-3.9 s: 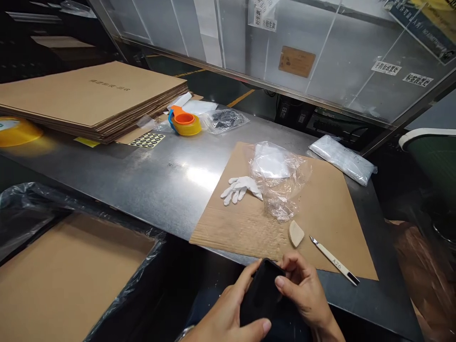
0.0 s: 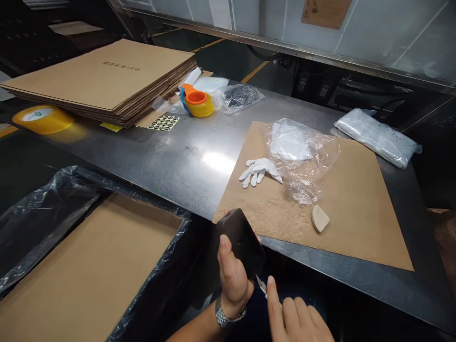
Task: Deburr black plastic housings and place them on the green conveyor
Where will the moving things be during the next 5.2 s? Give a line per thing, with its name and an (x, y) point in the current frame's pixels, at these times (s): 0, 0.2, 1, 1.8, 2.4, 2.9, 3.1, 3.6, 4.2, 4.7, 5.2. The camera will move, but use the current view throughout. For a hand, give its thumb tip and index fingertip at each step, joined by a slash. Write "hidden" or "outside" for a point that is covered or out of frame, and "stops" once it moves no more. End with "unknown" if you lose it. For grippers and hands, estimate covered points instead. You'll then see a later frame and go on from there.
black plastic housing: hidden (245, 243) (251, 247) (259, 248) (266, 251) (262, 247) (263, 245) (278, 262) (284, 272) (279, 278) (283, 281)
cream-handled deburring knife: hidden (277, 279) (278, 288) (284, 286) (283, 284) (288, 321) (322, 286) (360, 243) stops

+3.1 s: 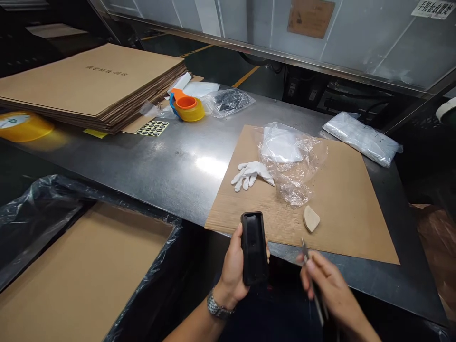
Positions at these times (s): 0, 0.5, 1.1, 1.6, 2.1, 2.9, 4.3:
black plastic housing: (254, 248) (270, 263) (275, 273) (271, 280) (275, 283) (295, 248) (266, 284)
cream-handled deburring knife: (313, 285) (348, 241) (348, 241) (348, 241) (348, 241) (348, 241) (289, 270)
left hand: (245, 224)/(265, 238) (268, 236)/(282, 255) (276, 245)/(291, 258) (269, 246)/(287, 275) (268, 246)/(286, 263) (257, 227)/(284, 239) (266, 246)/(267, 237)
right hand: (307, 259)/(298, 265) (304, 256)/(299, 241) (266, 285)/(258, 287) (291, 243)/(290, 224) (284, 252)/(280, 257) (312, 270)/(310, 253) (296, 281)/(289, 260)

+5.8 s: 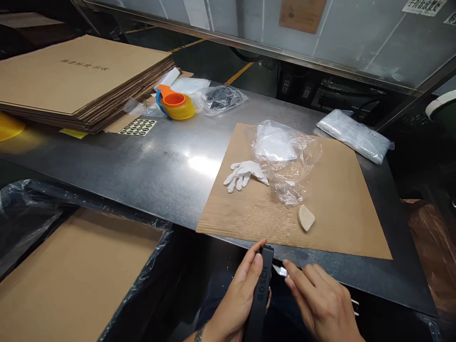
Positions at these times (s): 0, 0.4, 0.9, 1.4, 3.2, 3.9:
cream-handled deburring knife: (284, 273) (284, 274) (285, 270) (288, 261) (302, 259) (289, 282)
right hand: (294, 279)/(285, 261) (292, 281)/(284, 262) (294, 278)/(285, 260) (296, 271)/(288, 253) (285, 243)/(287, 260) (271, 265)/(278, 278)

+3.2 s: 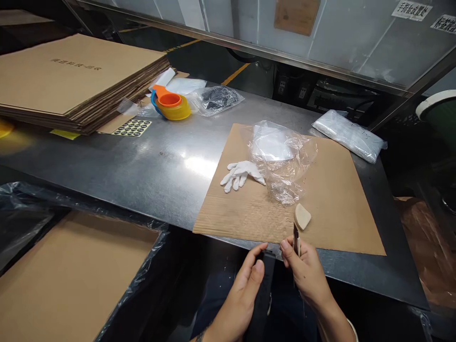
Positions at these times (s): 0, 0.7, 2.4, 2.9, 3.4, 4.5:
black plastic housing: hidden (258, 286) (248, 177) stops
cream-handled deburring knife: (297, 256) (285, 279) hidden hidden hidden (349, 239)
small clear plastic bag: hidden hidden hidden (270, 148) (275, 153) (276, 178)
right hand: (281, 241)/(283, 258) (267, 262)/(275, 276) (272, 176)/(275, 184) (267, 152)/(268, 150) (286, 144)/(283, 149) (274, 200)/(287, 204)

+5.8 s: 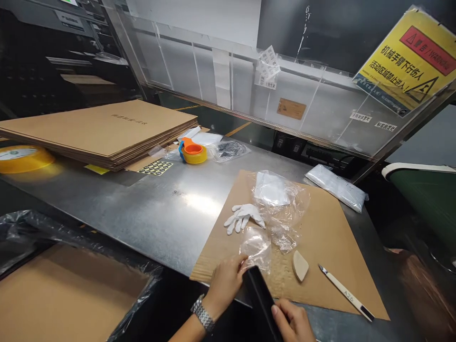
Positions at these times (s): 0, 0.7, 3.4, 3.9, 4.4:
black plastic housing: (271, 277) (262, 281) hidden hidden hidden
small clear plastic bag: (255, 251) (254, 268) hidden hidden hidden
black plastic housing: hidden hidden outside outside (295, 261)
left hand: (244, 262)/(250, 260) (261, 295)/(270, 288) unknown

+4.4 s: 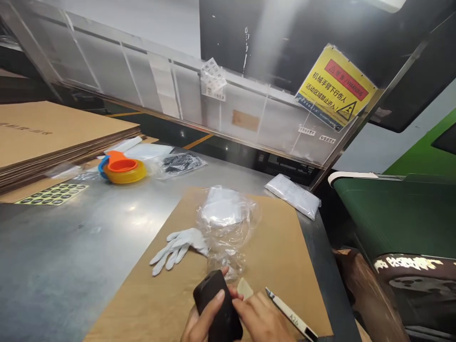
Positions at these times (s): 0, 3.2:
black plastic housing: (217, 306) outside
left hand: (222, 290)/(227, 272) (165, 341)/outside

